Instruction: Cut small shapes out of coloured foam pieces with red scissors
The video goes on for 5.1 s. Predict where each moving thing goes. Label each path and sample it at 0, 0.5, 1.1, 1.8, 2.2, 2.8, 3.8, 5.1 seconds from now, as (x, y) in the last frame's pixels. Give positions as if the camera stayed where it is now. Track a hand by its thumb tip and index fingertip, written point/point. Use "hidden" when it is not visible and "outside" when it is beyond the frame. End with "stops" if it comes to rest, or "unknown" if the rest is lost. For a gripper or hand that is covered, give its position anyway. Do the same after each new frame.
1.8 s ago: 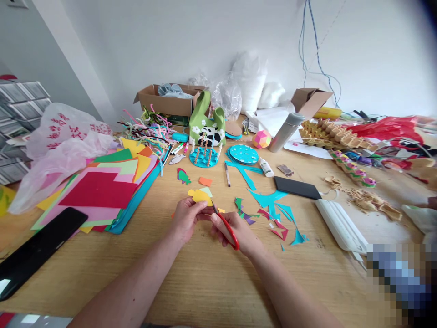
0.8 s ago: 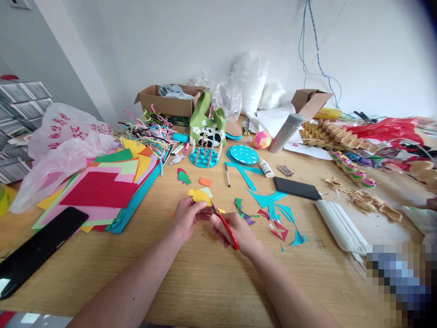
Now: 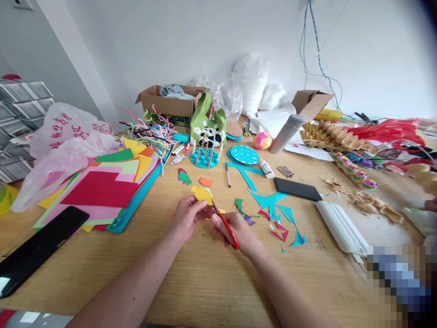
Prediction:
red-handled scissors: (225, 225) (225, 225) (222, 231) (221, 234) (222, 234) (222, 234) (223, 234) (236, 203)
yellow foam fish shape: (203, 194) (204, 192) (199, 195) (204, 201) (204, 201) (204, 202) (204, 202) (194, 180)
left hand: (211, 201)/(211, 201) (210, 199)/(206, 201) (201, 198)/(198, 199) (205, 207)/(202, 206) (205, 208)/(202, 207) (205, 208)/(203, 208) (204, 208)/(203, 207) (200, 188)/(194, 188)
right hand: (208, 215)/(217, 235) (207, 215)/(215, 234) (203, 227)/(216, 244) (204, 232)/(216, 249) (204, 233)/(214, 248) (204, 233)/(215, 249) (203, 235)/(217, 249) (228, 203)/(232, 201)

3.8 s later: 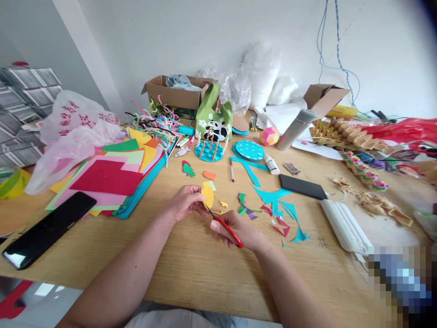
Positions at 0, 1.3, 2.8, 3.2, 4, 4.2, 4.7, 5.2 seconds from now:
red-handled scissors: (225, 225) (239, 196) (233, 207) (235, 206) (215, 230) (228, 212) (230, 205) (229, 205)
yellow foam fish shape: (208, 194) (198, 172) (194, 186) (186, 167) (189, 171) stops
yellow foam offcut: (221, 208) (221, 208) (221, 208) (221, 208) (225, 225) hidden hidden hidden
left hand: (208, 200)/(206, 199) (204, 180)/(199, 179) (196, 190)/(192, 194) (185, 172)/(182, 171) (186, 169)/(189, 160) (184, 186)/(187, 180) (191, 206)/(191, 201) (194, 200)/(196, 190)
right hand: (206, 225)/(218, 239) (231, 196)/(235, 194) (224, 199)/(224, 203) (227, 197)/(228, 203) (224, 226)/(219, 233) (233, 212)/(230, 217) (226, 200)/(229, 207) (224, 201)/(227, 208)

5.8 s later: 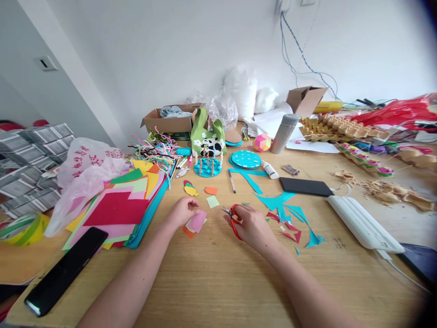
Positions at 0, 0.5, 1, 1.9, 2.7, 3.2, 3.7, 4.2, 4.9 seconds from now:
red-handled scissors: (233, 218) (232, 217) (238, 214) (251, 210) (241, 221) (239, 224) (239, 223) (239, 222) (241, 220)
pink foam piece: (197, 220) (197, 223) (212, 211) (230, 194) (218, 190) (219, 193) stops
left hand: (200, 212)/(199, 208) (200, 211)/(198, 211) (208, 198)/(204, 200) (237, 205)/(236, 202) (226, 198)/(224, 201) (227, 199)/(224, 201) (228, 202)/(225, 202) stops
right hand: (230, 216)/(233, 221) (230, 216)/(233, 220) (223, 215)/(226, 212) (235, 201)/(235, 207) (227, 212)/(228, 227) (224, 213)/(229, 231) stops

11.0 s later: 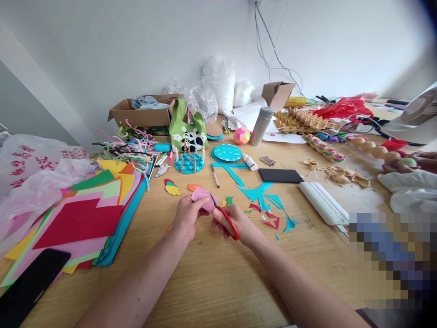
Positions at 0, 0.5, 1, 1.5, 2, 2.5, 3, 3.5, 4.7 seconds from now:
right hand: (207, 212)/(213, 231) (208, 212)/(213, 230) (208, 213)/(214, 232) (208, 214)/(215, 230) (208, 214)/(216, 230) (211, 209)/(215, 230) stops

